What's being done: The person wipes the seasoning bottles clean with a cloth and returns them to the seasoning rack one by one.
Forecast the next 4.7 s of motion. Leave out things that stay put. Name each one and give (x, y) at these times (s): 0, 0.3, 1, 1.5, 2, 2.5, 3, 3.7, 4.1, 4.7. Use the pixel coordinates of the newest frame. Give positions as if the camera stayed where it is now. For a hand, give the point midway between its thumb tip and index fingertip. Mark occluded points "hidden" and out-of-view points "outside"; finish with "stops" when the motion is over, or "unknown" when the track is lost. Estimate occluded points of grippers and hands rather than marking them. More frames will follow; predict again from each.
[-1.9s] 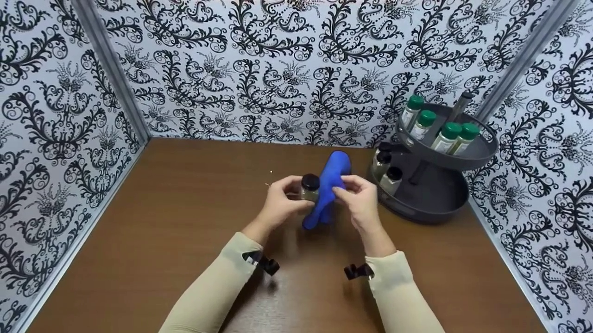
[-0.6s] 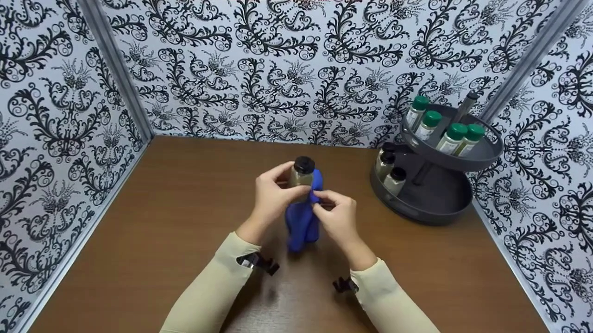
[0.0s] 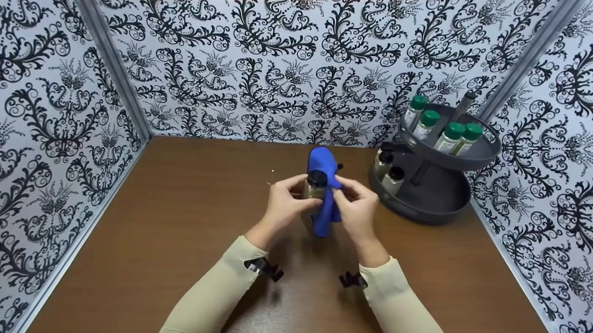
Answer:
black-capped glass seasoning bottle: (315, 187) (314, 186) (299, 176) (312, 183) (313, 184) (301, 177) (316, 187) (299, 177) (308, 183) (312, 187)
blue cloth: (326, 193) (326, 192) (300, 219) (320, 205) (321, 201) (302, 225) (325, 202) (302, 225) (314, 220) (323, 209)
left hand: (319, 190) (319, 191) (304, 177) (315, 187) (317, 189) (306, 177) (320, 191) (304, 178) (313, 185) (317, 190)
right hand: (335, 185) (333, 186) (313, 200) (328, 190) (329, 190) (316, 200) (333, 186) (314, 203) (323, 195) (329, 191)

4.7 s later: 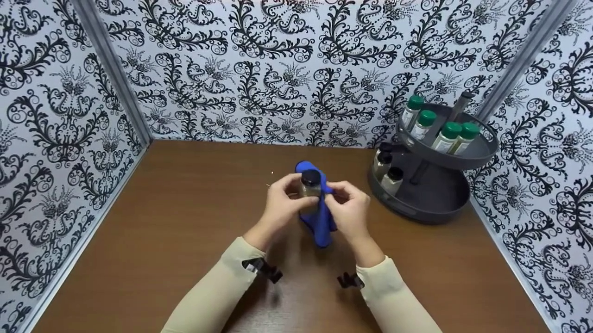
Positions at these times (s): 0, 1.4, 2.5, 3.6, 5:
black-capped glass seasoning bottle: (310, 188) (298, 201) (298, 203) (311, 197) (313, 195)
blue cloth: (322, 210) (341, 196) (332, 200) (325, 207) (327, 209)
left hand: (316, 190) (301, 202) (299, 202) (315, 202) (318, 200)
right hand: (327, 192) (358, 179) (350, 182) (329, 188) (334, 188)

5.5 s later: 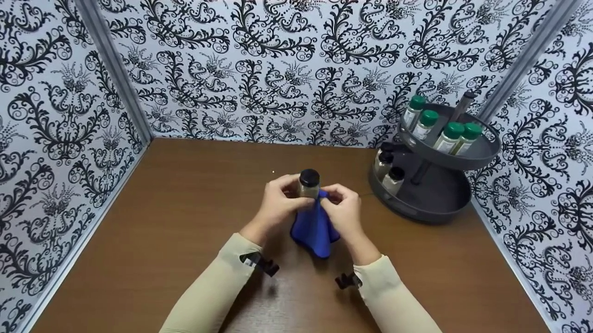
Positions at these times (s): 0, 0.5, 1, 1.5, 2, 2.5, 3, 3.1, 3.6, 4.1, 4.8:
blue cloth: (314, 226) (313, 226) (330, 213) (311, 228) (323, 222) (329, 215) (316, 233) (316, 233) (328, 212) (313, 231) (327, 213)
right hand: (323, 197) (322, 196) (336, 186) (321, 198) (330, 193) (334, 188) (324, 204) (324, 203) (336, 188) (321, 201) (336, 186)

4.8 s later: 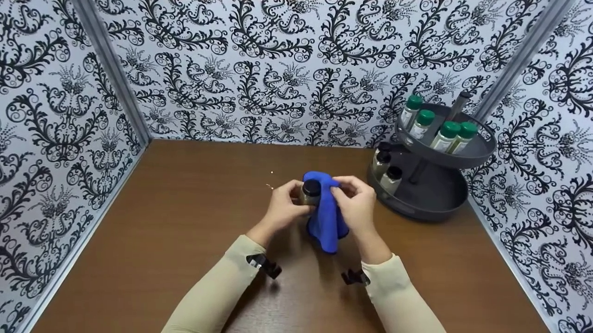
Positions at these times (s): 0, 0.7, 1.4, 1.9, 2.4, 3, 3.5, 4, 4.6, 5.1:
black-capped glass seasoning bottle: (310, 196) (298, 201) (298, 201) (304, 204) (314, 194) (320, 191) (310, 180) (312, 183) (319, 189) (311, 184)
blue cloth: (326, 213) (336, 202) (335, 202) (333, 204) (334, 206) (332, 205) (319, 217) (315, 223) (332, 209) (316, 223)
left hand: (313, 202) (299, 205) (300, 198) (305, 207) (317, 199) (324, 195) (315, 184) (315, 184) (322, 194) (318, 186)
right hand: (335, 186) (354, 178) (354, 178) (350, 180) (348, 181) (344, 181) (325, 190) (324, 193) (342, 182) (325, 193)

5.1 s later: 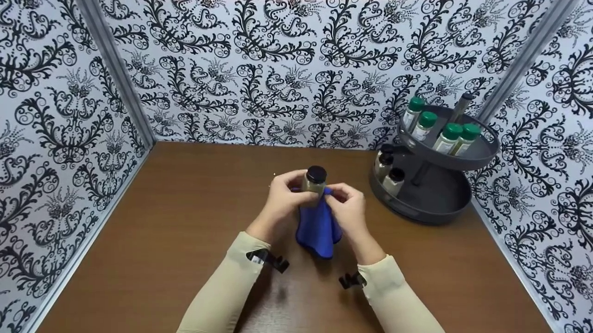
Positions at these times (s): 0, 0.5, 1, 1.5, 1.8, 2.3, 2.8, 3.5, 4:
blue cloth: (318, 225) (327, 220) (328, 215) (321, 231) (320, 228) (330, 212) (322, 222) (317, 220) (324, 218)
right hand: (327, 195) (334, 189) (337, 186) (327, 198) (327, 198) (339, 186) (332, 190) (329, 190) (335, 186)

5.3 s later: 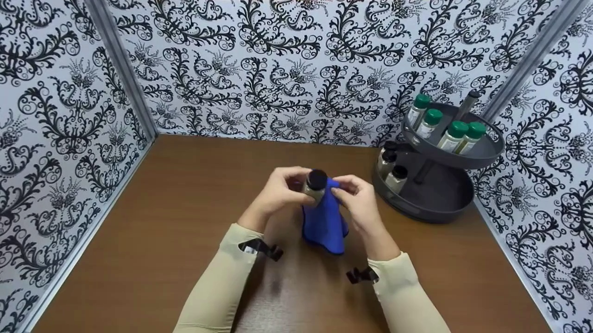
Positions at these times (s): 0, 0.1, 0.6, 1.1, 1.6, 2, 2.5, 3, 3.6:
black-capped glass seasoning bottle: (314, 188) (306, 182) (308, 176) (317, 184) (321, 187) (332, 193) (389, 180) (401, 173) (407, 179)
left hand: (317, 190) (312, 184) (312, 181) (320, 187) (324, 189) (336, 193) (390, 184) (404, 179) (406, 183)
right hand: (334, 188) (332, 189) (350, 203) (413, 197) (414, 207) (412, 205) stops

